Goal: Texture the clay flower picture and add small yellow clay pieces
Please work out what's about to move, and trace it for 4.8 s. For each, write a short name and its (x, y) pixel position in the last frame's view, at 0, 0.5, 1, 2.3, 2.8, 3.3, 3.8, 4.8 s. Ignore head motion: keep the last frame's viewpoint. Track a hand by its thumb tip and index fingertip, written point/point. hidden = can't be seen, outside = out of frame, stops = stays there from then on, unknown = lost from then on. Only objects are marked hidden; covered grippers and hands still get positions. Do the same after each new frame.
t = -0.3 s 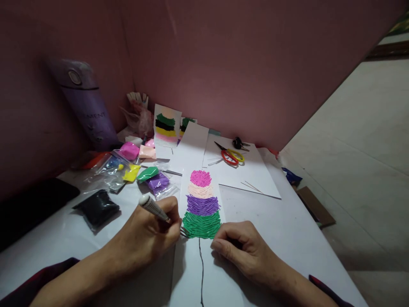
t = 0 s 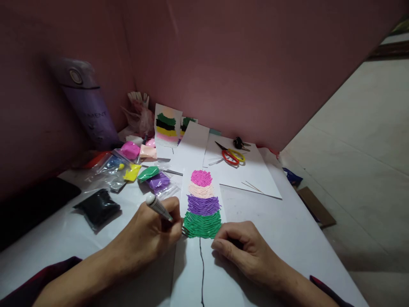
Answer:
left hand: (179, 222)/(173, 230) (176, 218)/(172, 225) (172, 215)/(169, 223) (180, 218)/(174, 228) (181, 224)/(176, 232) (178, 224)/(172, 232) (180, 221)/(174, 231) (174, 221)/(169, 228)

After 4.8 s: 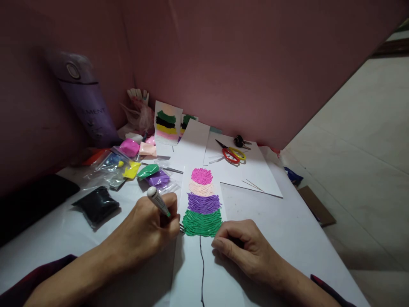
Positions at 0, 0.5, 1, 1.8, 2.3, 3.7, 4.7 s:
gray pronged clay texturing tool: (164, 209) (164, 208) (160, 207) (161, 207) (164, 215) (167, 218) (164, 213)
left hand: (174, 218)/(169, 226) (173, 216)/(169, 225) (174, 215)/(168, 224) (172, 215)/(167, 224) (180, 219)/(174, 231) (176, 225)/(174, 234) (168, 222)/(164, 230)

